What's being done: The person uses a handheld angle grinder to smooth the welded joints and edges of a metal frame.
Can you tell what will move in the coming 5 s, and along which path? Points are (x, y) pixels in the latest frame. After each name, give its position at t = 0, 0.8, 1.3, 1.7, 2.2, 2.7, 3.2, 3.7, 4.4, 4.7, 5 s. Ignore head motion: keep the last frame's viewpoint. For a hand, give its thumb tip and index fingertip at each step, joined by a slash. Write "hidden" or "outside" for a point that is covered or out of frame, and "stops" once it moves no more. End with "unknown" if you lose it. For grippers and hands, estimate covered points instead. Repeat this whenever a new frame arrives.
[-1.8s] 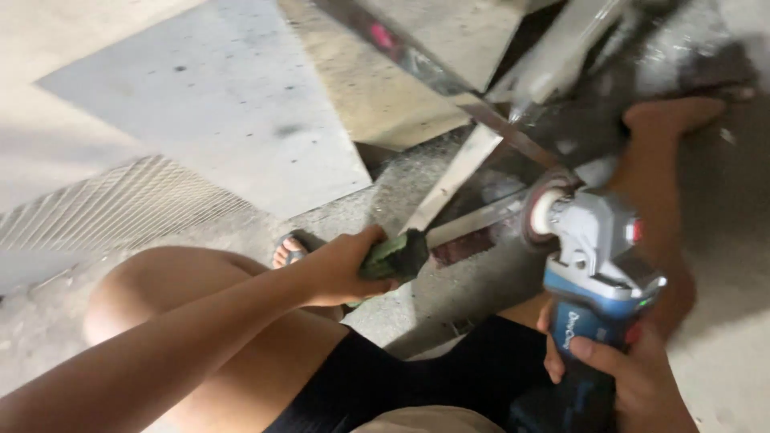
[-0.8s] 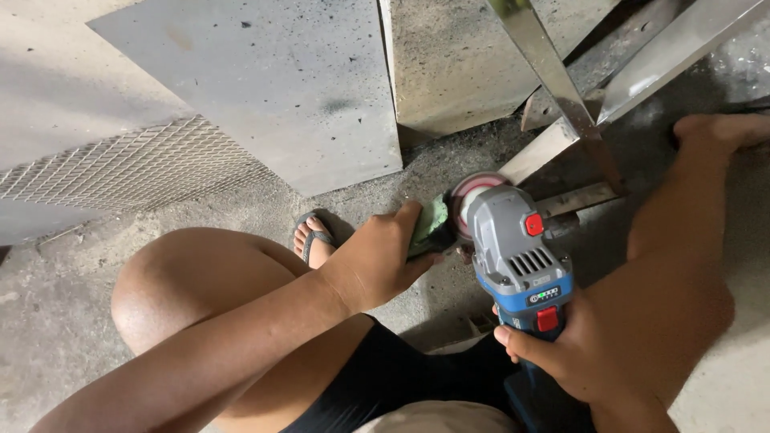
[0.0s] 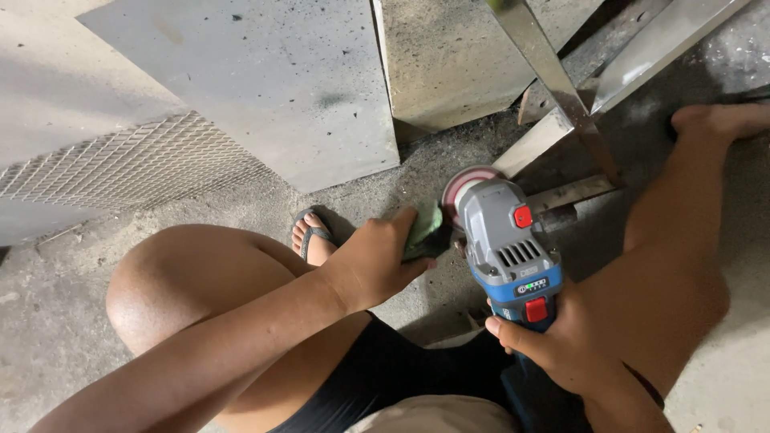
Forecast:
blue and gray cordless angle grinder: (517, 286) (522, 280) (666, 298) (685, 306) (678, 298) (665, 288) (665, 282) (646, 234) (543, 172) (521, 154) (512, 138)
green polishing compound bar: (425, 232) (450, 245) (523, 262) (563, 230) (588, 223) (577, 221) (557, 225) (557, 225) hidden hidden hidden
left hand: (427, 266)/(416, 236) (433, 279)/(432, 244) (470, 276)/(473, 262) (507, 241)/(520, 222) (512, 234)/(521, 214) (502, 237)/(510, 219) (508, 274)/(540, 237) (526, 333)/(539, 300) (476, 312)/(466, 274) (453, 296)/(443, 251) (451, 294)/(441, 236)
right hand: (496, 327)/(503, 292) (502, 321)/(509, 283) (624, 328)/(676, 264) (638, 335)/(676, 276) (636, 325)/(667, 265) (623, 317)/(653, 262) (624, 319)/(658, 259) (583, 279)/(629, 202) (545, 190)/(514, 125) (493, 172)/(494, 99) (480, 153)/(477, 79)

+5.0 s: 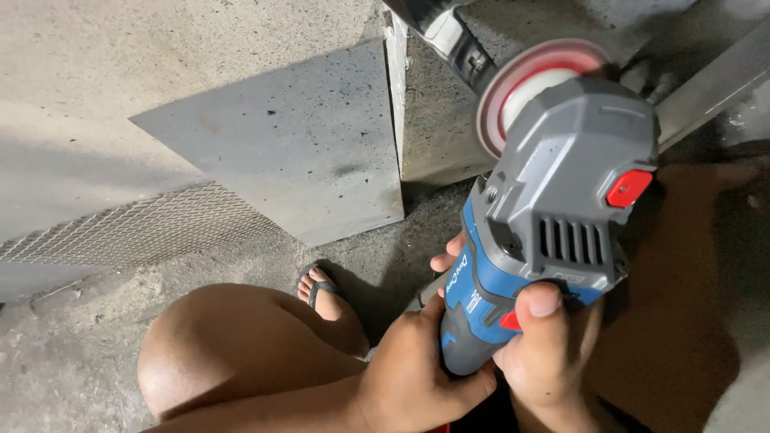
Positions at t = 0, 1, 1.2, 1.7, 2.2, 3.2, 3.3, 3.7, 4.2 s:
blue and gray cordless angle grinder: (537, 249) (540, 239) (531, 250) (536, 241) (520, 254) (509, 247) (513, 249) (524, 257) (538, 260)
left hand: (483, 373)/(467, 314) (485, 361)/(478, 301) (486, 367)/(475, 314) (476, 354)/(466, 299) (465, 363)/(460, 310) (455, 360)/(449, 294) (453, 365)/(447, 306) (462, 369)/(459, 309) (465, 370)/(454, 303)
right hand: (532, 293)/(510, 207) (533, 287)/(537, 200) (532, 285)/(519, 216) (540, 271)/(526, 206) (540, 292)/(488, 222) (527, 287)/(477, 213) (528, 285)/(486, 213) (544, 291)/(506, 222) (492, 291)/(545, 232)

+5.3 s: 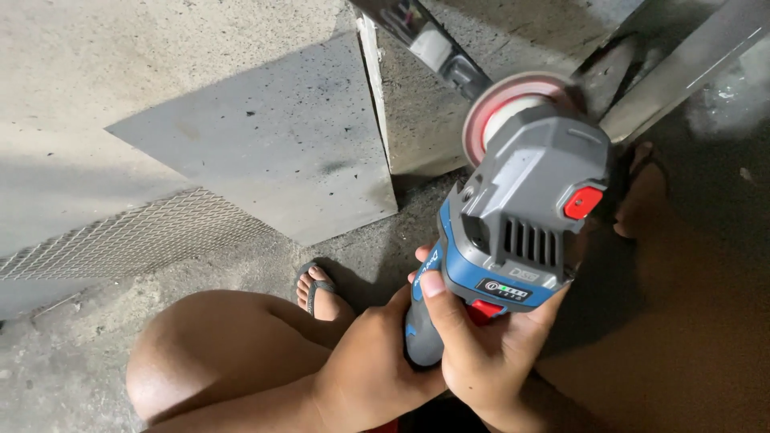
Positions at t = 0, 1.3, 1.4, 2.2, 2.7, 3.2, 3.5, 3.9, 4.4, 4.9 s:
blue and gray cordless angle grinder: (503, 256) (501, 247) (506, 246) (516, 264) (555, 274) (537, 258) (542, 259) (549, 257) (533, 267) (536, 266)
left hand: (445, 371)/(432, 308) (442, 365)/(429, 308) (445, 367)/(430, 309) (454, 380)/(445, 319) (489, 394)/(466, 326) (486, 372)/(465, 300) (483, 369)/(467, 301) (488, 369)/(466, 305) (484, 369)/(466, 307) (486, 377)/(463, 322)
right hand: (431, 290)/(528, 227) (424, 285)/(536, 205) (431, 285)/(537, 209) (451, 294)/(552, 225) (497, 299)/(583, 247) (478, 289)/(591, 228) (480, 286)/(587, 227) (487, 284)/(595, 226) (479, 294)/(586, 227) (482, 290)/(585, 234)

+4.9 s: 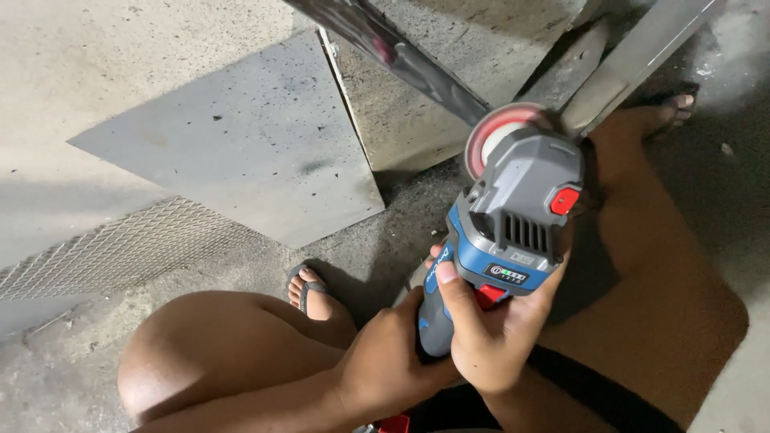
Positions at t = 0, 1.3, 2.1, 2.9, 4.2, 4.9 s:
left hand: (459, 365)/(437, 312) (452, 354)/(431, 287) (467, 374)/(444, 309) (451, 362)/(426, 288) (461, 359)/(432, 301) (442, 355)/(419, 286)
right hand: (443, 278)/(540, 212) (435, 272)/(531, 203) (456, 284)/(582, 198) (428, 281)/(567, 186) (452, 275)/(574, 200) (428, 274)/(571, 178)

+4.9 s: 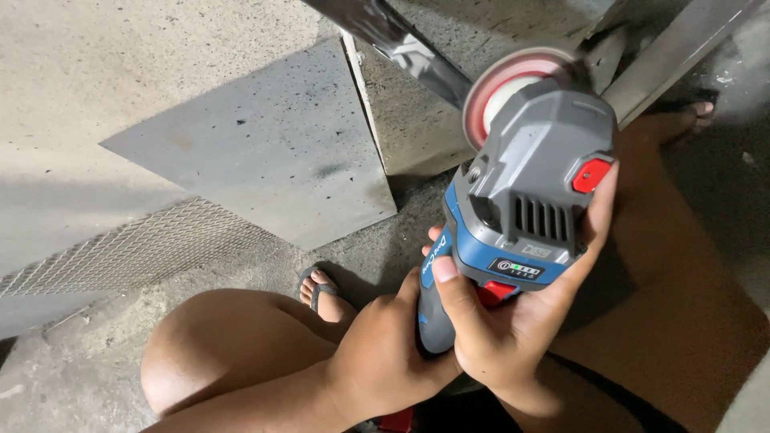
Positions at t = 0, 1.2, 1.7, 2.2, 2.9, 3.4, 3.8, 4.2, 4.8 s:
blue and gray cordless angle grinder: (511, 238) (509, 239) (523, 244) (523, 245) (505, 238) (491, 233) (496, 237) (509, 244) (520, 248)
right hand: (451, 270)/(596, 179) (448, 271)/(593, 180) (469, 269)/(601, 194) (468, 270)/(596, 201) (445, 268)/(584, 178) (428, 273)/(580, 164) (437, 269)/(582, 169) (452, 273)/(583, 187) (471, 275)/(590, 204)

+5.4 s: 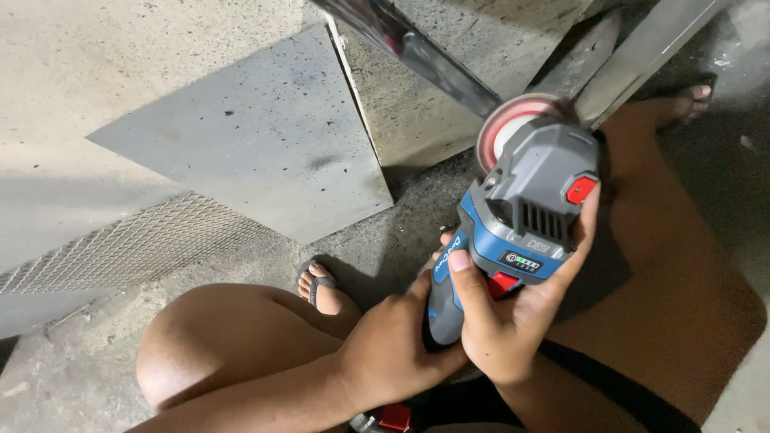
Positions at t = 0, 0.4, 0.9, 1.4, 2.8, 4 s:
blue and gray cordless angle grinder: (511, 239) (503, 233) (482, 229) (473, 232) (505, 249) (514, 241)
left hand: (461, 351)/(435, 289) (456, 348)/(433, 285) (445, 345)/(421, 286) (444, 344)/(418, 283) (473, 367)/(439, 302) (471, 353)/(441, 283)
right hand: (459, 261)/(578, 188) (448, 260)/(575, 183) (418, 263)/(558, 160) (409, 270)/(548, 151) (457, 279)/(572, 199) (462, 270)/(588, 186)

